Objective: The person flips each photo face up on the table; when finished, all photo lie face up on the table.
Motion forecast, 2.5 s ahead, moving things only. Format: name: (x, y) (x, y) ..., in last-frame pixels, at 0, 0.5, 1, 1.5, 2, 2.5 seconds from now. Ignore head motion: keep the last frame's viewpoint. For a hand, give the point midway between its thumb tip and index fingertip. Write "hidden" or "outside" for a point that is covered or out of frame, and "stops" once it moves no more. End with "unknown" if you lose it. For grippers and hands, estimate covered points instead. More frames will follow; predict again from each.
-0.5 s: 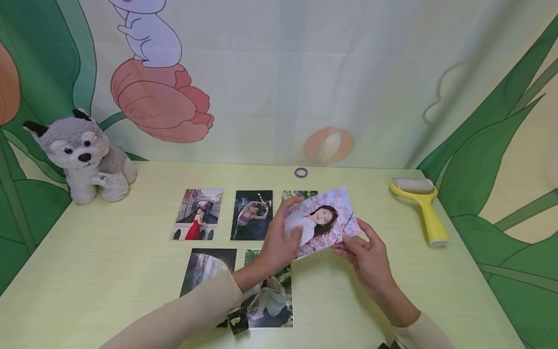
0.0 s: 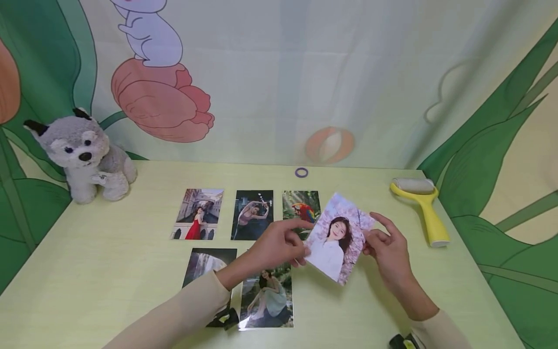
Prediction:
photo of woman with cherry blossoms: (338, 239) (335, 256) (334, 274) (335, 281) (334, 284) (333, 285)
left hand: (310, 233) (313, 254) (314, 269) (315, 277) (314, 281) (313, 289)
right hand: (360, 219) (354, 224) (347, 236) (344, 243) (341, 246) (340, 249)

